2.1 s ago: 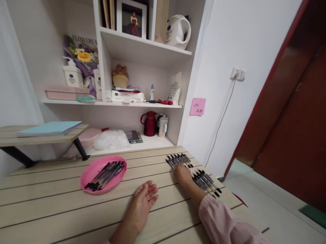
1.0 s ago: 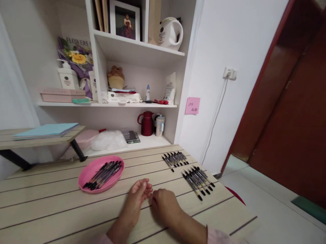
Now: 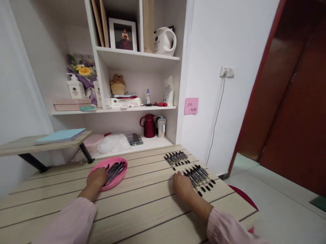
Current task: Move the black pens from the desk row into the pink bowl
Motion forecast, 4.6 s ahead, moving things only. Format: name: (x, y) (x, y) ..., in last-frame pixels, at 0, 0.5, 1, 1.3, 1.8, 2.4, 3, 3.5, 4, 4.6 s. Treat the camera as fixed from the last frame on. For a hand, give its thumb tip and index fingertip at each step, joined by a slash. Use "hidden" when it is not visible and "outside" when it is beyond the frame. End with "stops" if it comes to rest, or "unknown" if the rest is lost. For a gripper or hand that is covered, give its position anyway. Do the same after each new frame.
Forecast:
black gel pen: hidden hidden hidden hidden (108, 168) (113, 163) (149, 192) (151, 202) stops
black pen cap: hidden hidden hidden hidden hidden (119, 157) (152, 173) (163, 170) (177, 182) hidden
left hand: (106, 175)/(107, 176) (106, 175)/(108, 177) (106, 173)/(107, 176) (106, 172)/(107, 176) (107, 174)/(108, 175) (107, 168)/(110, 167) (152, 185)/(150, 186) (156, 191)/(155, 189) (156, 193)/(157, 189) (158, 194)/(158, 188)
right hand: (180, 180)/(176, 178) (176, 180)/(173, 172) (174, 179)/(172, 170) (168, 179)/(165, 169) (167, 170)/(165, 163) (167, 169)/(165, 164) (150, 168)/(147, 175) (164, 163)/(161, 167) (180, 186)/(180, 186) (189, 183)/(190, 186)

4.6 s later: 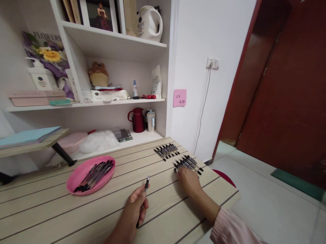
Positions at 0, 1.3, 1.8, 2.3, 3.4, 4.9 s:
left hand: (148, 191)/(148, 185) (149, 192)/(149, 194) (148, 191)/(149, 193) (148, 191)/(150, 191) stops
right hand: (179, 174)/(180, 178) (149, 175)/(149, 181) (150, 177)/(149, 182) (151, 175)/(149, 179) (163, 187)/(163, 191) (183, 176)/(184, 178)

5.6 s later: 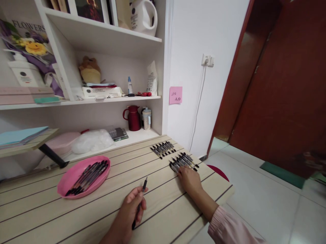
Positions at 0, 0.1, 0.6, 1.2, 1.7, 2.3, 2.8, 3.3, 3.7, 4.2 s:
right hand: (179, 173)/(180, 175) (179, 173)/(180, 175) (190, 178)/(192, 181) (188, 177)/(189, 180) (200, 173)/(200, 176) (201, 175)/(200, 177) (196, 174)/(196, 176) (196, 174)/(196, 176) (204, 172)/(203, 173) (199, 171)/(199, 173)

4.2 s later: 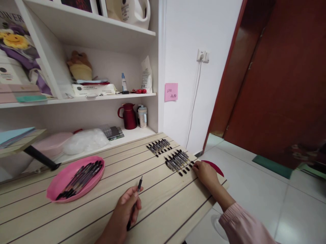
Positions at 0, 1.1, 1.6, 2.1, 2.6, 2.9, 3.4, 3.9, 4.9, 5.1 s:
black gel pen: (134, 202) (135, 203) (135, 203) (135, 202) (135, 203) (135, 203) (135, 202) (140, 201) (167, 168) (167, 168)
right hand: (195, 168)/(194, 170) (190, 170)/(191, 172) (188, 173)/(189, 175) (190, 174)/(189, 177) (183, 175)/(184, 178) (183, 174)/(185, 178) (165, 204)/(165, 209) (155, 222)/(149, 223) (178, 178)/(176, 181) (177, 178)/(176, 179)

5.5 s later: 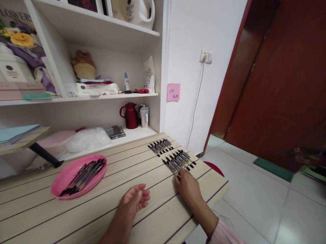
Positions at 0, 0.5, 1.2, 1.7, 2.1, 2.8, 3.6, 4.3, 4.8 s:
black gel pen: hidden hidden hidden hidden (83, 172) (133, 191) (131, 199) (135, 189) (132, 202)
left hand: (143, 189)/(145, 186) (144, 190)/(145, 188) (144, 191)/(145, 187) (113, 172)/(113, 170) (84, 184)/(82, 183) (139, 191)/(133, 191) (136, 187)/(136, 192) (140, 190)/(137, 195) (139, 191)/(140, 189)
right hand: (179, 177)/(179, 176) (179, 177)/(181, 178) (179, 181)/(179, 184) (164, 200)/(166, 208) (164, 202)/(167, 211) (136, 158)/(135, 163) (136, 165)/(134, 174) (141, 162)/(137, 174) (144, 157)/(142, 170)

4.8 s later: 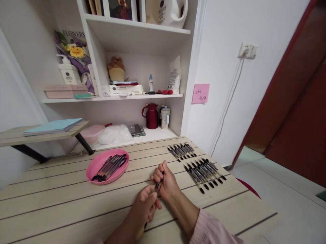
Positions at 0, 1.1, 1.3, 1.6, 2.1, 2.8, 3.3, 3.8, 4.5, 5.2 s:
black gel pen: (152, 202) (146, 195) (146, 196) (146, 195) (146, 195) (146, 195) (146, 197) stops
black pen cap: (161, 174) hidden hidden hidden hidden hidden hidden hidden (161, 181) (163, 173)
left hand: (160, 193)/(160, 191) (151, 187)/(153, 184) (151, 186)/(153, 184) (151, 186)/(153, 184) (151, 186)/(153, 184) (151, 185)/(152, 183) (151, 185)/(152, 185) stops
right hand: (166, 159)/(163, 172) (170, 156)/(172, 160) (179, 156)/(181, 157) (178, 159)/(179, 158) (176, 158)/(178, 157) (155, 167)/(157, 174) (149, 169)/(154, 176) (150, 172)/(152, 177) (152, 171)/(151, 175) (158, 164)/(157, 167)

